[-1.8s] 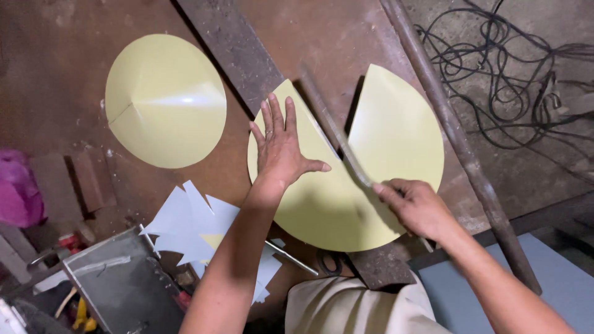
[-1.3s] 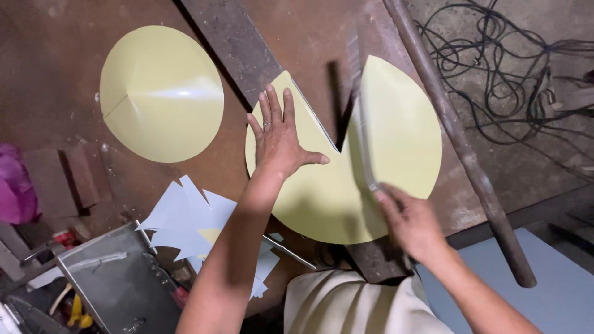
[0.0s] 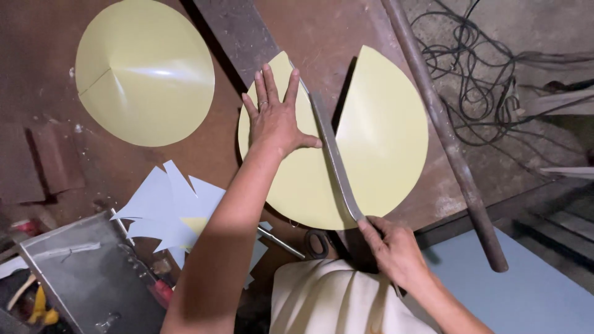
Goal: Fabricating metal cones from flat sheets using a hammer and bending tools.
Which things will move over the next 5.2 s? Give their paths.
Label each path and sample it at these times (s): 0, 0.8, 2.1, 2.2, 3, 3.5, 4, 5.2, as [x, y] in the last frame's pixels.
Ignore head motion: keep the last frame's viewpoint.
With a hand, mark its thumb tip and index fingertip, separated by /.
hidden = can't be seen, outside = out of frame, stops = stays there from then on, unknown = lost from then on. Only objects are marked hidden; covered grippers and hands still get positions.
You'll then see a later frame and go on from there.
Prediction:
notched yellow and grey metal disc: [334, 153] [336, 151] [334, 150] [333, 148] [367, 138] [437, 194] [335, 158] [340, 151]
bent flat steel bar with dark grip: [343, 188] [353, 161] [424, 143] [431, 155] [440, 224] [440, 224] [440, 224] [372, 213]
left hand: [321, 147]/[295, 66] [319, 147]/[279, 65] [318, 147]/[295, 65] [318, 147]/[297, 65] [344, 167]/[314, 122] [353, 220]/[356, 173] [246, 140]/[255, 132] [309, 112]/[299, 86]
right hand: [363, 224]/[370, 218] [363, 201]/[370, 197] [429, 182]/[429, 184] [430, 188]/[435, 190] [456, 160]/[452, 149] [404, 280]/[410, 265] [377, 167]/[383, 154] [400, 238]/[390, 230]

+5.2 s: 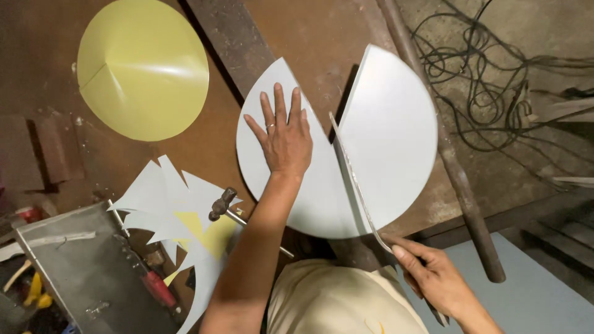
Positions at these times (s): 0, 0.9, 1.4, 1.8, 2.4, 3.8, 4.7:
bent flat steel bar with dark grip: [368, 219] [394, 193] [354, 201] [347, 192] [371, 171] [370, 135] [340, 172]
left hand: [305, 117]/[295, 91] [304, 118]/[298, 87] [303, 116]/[299, 85] [301, 116]/[294, 88] [295, 114]/[282, 90] [297, 108]/[279, 84] [294, 106]/[284, 79]
right hand: [394, 246]/[386, 237] [401, 233]/[394, 229] [385, 224]/[378, 218] [372, 221]/[362, 212] [385, 200]/[377, 204] [377, 174]/[367, 171] [367, 200]/[358, 190]

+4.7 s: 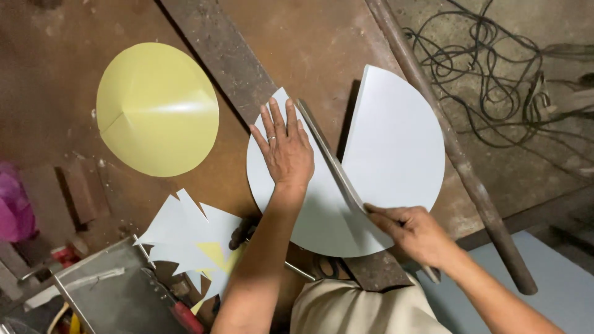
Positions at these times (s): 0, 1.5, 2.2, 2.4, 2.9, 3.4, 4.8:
bent flat steel bar with dark grip: [351, 190] [352, 170] [367, 182] [360, 217] [403, 205] [421, 219] hidden
left hand: [301, 127]/[290, 102] [296, 124]/[280, 100] [295, 124]/[282, 102] [295, 124]/[282, 101] [294, 118]/[279, 96] [291, 116]/[265, 100] [288, 117]/[266, 99]
right hand: [379, 218]/[370, 208] [368, 207]/[362, 196] [384, 219]/[380, 206] [379, 243]/[370, 230] [414, 251]/[416, 231] [432, 216]/[450, 209] [313, 138]/[323, 131]

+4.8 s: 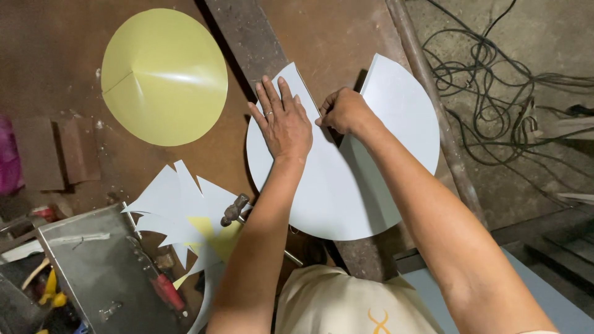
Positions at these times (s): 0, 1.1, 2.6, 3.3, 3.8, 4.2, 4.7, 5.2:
bent flat steel bar with dark grip: hidden hidden [430, 204] [335, 148] [336, 139] [338, 154] [373, 160] [346, 184]
left hand: [297, 101]/[278, 81] [297, 101]/[277, 80] [326, 152]/[285, 85] [319, 155]/[286, 85] [321, 152]/[288, 85] [321, 153]/[289, 84] [325, 154]/[288, 83] [327, 155]/[289, 83]
right hand: [318, 125]/[328, 120] [316, 125]/[327, 123] [427, 236]/[444, 227] [349, 184]/[362, 186] [353, 177]/[363, 189] [353, 190]/[363, 199] [382, 216]/[385, 209] [361, 225]/[366, 227]

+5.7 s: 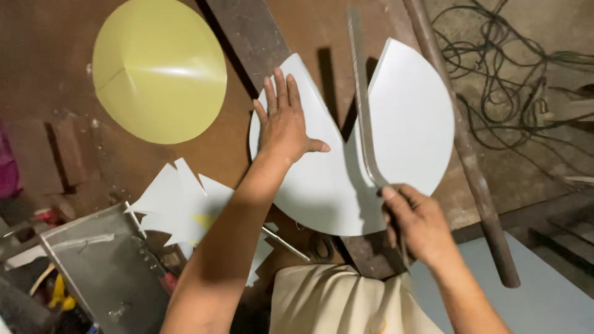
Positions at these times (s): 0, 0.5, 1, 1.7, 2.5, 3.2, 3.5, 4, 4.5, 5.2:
bent flat steel bar with dark grip: [368, 153] [400, 110] [361, 150] [359, 185] [353, 201] [349, 188] [344, 188] [363, 159] [341, 158] [442, 186]
left hand: [329, 154]/[287, 81] [328, 155]/[290, 78] [328, 154]/[290, 75] [326, 154]/[289, 76] [323, 154]/[304, 75] [321, 153]/[303, 73] [320, 153]/[302, 73] [321, 155]/[286, 74] [319, 155]/[284, 76] [286, 115]/[250, 109]
right hand: [386, 191]/[382, 208] [414, 148]/[399, 170] [378, 180]/[380, 204] [375, 211]/[374, 232] [370, 238]/[371, 228] [363, 223]/[364, 215] [359, 221]/[359, 211] [371, 195]/[375, 189] [357, 184]/[359, 179] [437, 191]/[444, 186]

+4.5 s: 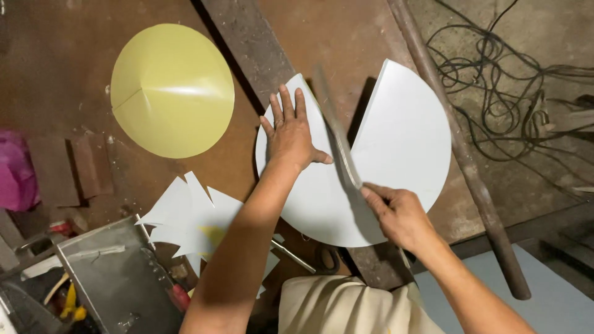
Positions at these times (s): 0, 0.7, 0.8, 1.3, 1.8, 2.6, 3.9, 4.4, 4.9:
notched yellow and grey metal disc: [353, 167] [351, 156] [353, 156] [355, 167] [468, 243] [375, 229] outside outside [514, 236]
bent flat steel bar with dark grip: [349, 165] [450, 193] [446, 190] [456, 200] outside stops
left hand: [326, 165]/[293, 90] [295, 127]/[260, 122] [292, 125]/[267, 131] [297, 136]/[266, 141] [396, 332]/outside [345, 305]/[330, 275] outside outside outside/[330, 295]
right hand: [365, 192]/[366, 189] [445, 201]/[451, 196] [437, 200]/[443, 196] [428, 198]/[441, 183] outside/[514, 184] [468, 260]/[437, 222] outside outside outside/[592, 300]

